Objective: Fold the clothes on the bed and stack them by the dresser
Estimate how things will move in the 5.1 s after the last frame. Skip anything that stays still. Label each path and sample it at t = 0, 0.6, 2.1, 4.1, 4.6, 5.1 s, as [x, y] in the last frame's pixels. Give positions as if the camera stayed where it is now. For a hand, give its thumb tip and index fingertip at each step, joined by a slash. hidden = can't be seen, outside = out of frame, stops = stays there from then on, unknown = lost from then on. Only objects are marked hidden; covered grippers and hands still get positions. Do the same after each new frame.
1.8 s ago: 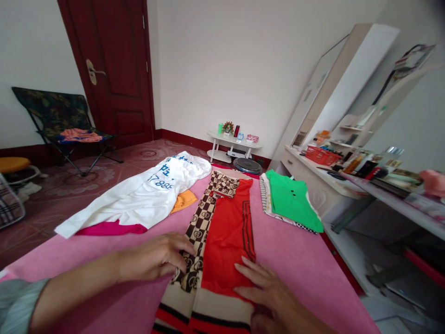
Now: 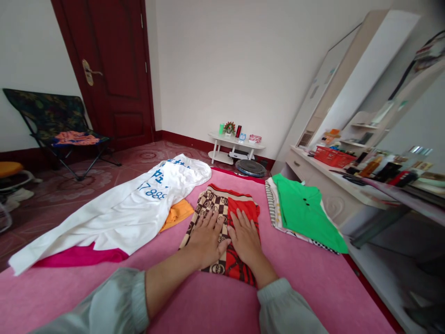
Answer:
red and checkered shirt: [224, 232] [224, 230] [228, 234] [228, 210] [218, 224] [233, 242]
left hand: [229, 240]/[224, 218] [225, 236]/[213, 213] [226, 245]/[227, 225] unknown
right hand: [230, 227]/[232, 212] [233, 225]/[243, 213] [260, 210]/[256, 210] [199, 196]/[204, 197] [219, 177]/[220, 178] [259, 209]/[259, 210]

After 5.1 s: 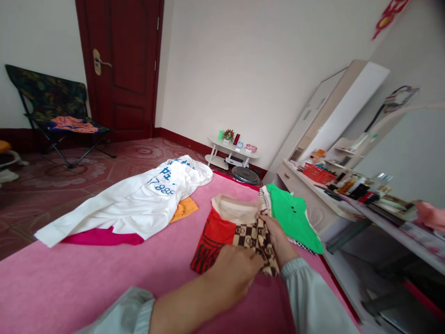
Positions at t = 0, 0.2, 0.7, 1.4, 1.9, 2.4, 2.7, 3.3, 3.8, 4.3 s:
red and checkered shirt: [235, 236] [237, 248] [237, 250] [234, 249] [235, 244] [239, 244] [239, 250] [234, 251] [249, 252] [253, 240]
left hand: [253, 272]/[258, 272] [266, 319]/[267, 321] [220, 233]/[221, 227] [220, 204]/[220, 198] [223, 202]/[223, 196] [220, 246]/[220, 240] [210, 274]/[209, 277] [209, 242]/[200, 238] [240, 243]/[244, 243] [263, 286]/[273, 289]
right hand: [257, 212]/[256, 213] [268, 232]/[269, 226] [255, 247]/[248, 245] [255, 247]/[248, 242] [263, 234]/[262, 223] [267, 243]/[263, 237] [266, 281]/[261, 278] [261, 255]/[263, 242] [264, 252]/[260, 237] [254, 243]/[256, 233]

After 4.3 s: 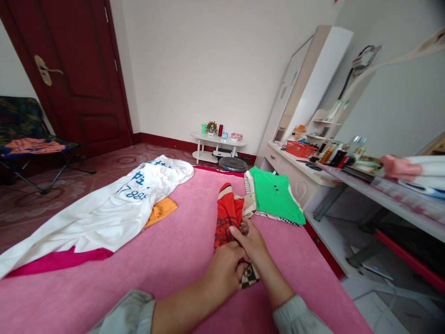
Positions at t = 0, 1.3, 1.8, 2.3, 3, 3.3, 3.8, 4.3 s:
red and checkered shirt: [232, 225] [276, 193] [274, 191] [268, 191] [274, 194] [273, 192] [279, 194] [272, 190]
left hand: [243, 267]/[252, 268] [213, 223]/[217, 221] stops
right hand: [233, 228]/[237, 218] [281, 186]/[279, 188] [270, 178]/[270, 180] [273, 178]/[272, 183] [296, 195]/[302, 193] [291, 201]/[294, 203] [302, 204]/[309, 200] [272, 194]/[279, 191]

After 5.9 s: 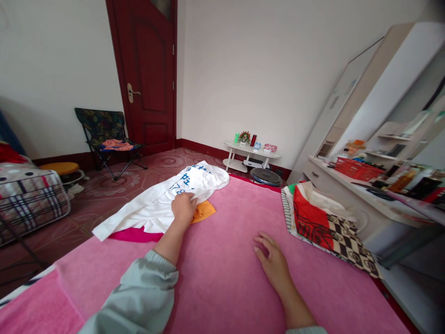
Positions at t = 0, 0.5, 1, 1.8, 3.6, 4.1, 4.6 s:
white T-shirt with blue print: [167, 199] [195, 208] [252, 248] [229, 245] [245, 289] [253, 258] [247, 258]
left hand: [195, 198]/[194, 195] [254, 216]/[261, 208] [254, 236]/[256, 229] [220, 204]/[222, 200] [213, 239]/[213, 234] [233, 198]/[227, 201] [225, 209]/[220, 211]
right hand: [258, 246]/[254, 239] [274, 233]/[264, 230] [314, 243]/[321, 237] [242, 277]/[241, 255] unknown

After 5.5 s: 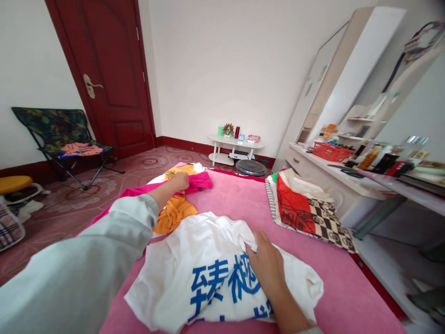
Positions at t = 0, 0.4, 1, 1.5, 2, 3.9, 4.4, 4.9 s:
white T-shirt with blue print: [219, 272] [219, 272] [227, 268] [244, 306] [230, 230] [223, 271] [225, 269] [227, 268]
magenta garment: [139, 196] [133, 199] [118, 222] stops
left hand: [193, 182]/[190, 181] [189, 180]/[184, 176] [195, 239]/[193, 214] [159, 296]/[164, 292] [166, 162]/[166, 157] unknown
right hand: [251, 242]/[251, 240] [251, 241]/[251, 241] [270, 234]/[269, 227] [362, 260]/[354, 233] [289, 195]/[289, 181] [371, 317]/[363, 303] unknown

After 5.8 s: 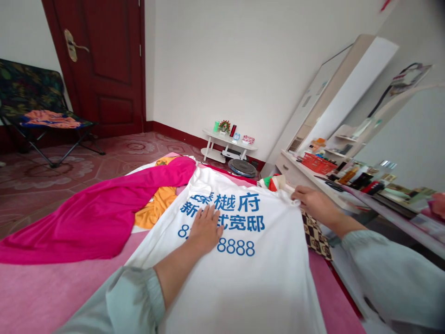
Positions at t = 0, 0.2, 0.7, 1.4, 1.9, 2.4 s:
white T-shirt with blue print: [226, 252] [223, 249] [219, 246] [220, 250] [219, 252] [215, 252]
right hand: [299, 203]/[293, 204] [301, 197]/[295, 198] [254, 201]/[251, 195] [244, 209]/[249, 206] [261, 206]/[262, 202] [228, 247]/[226, 227]

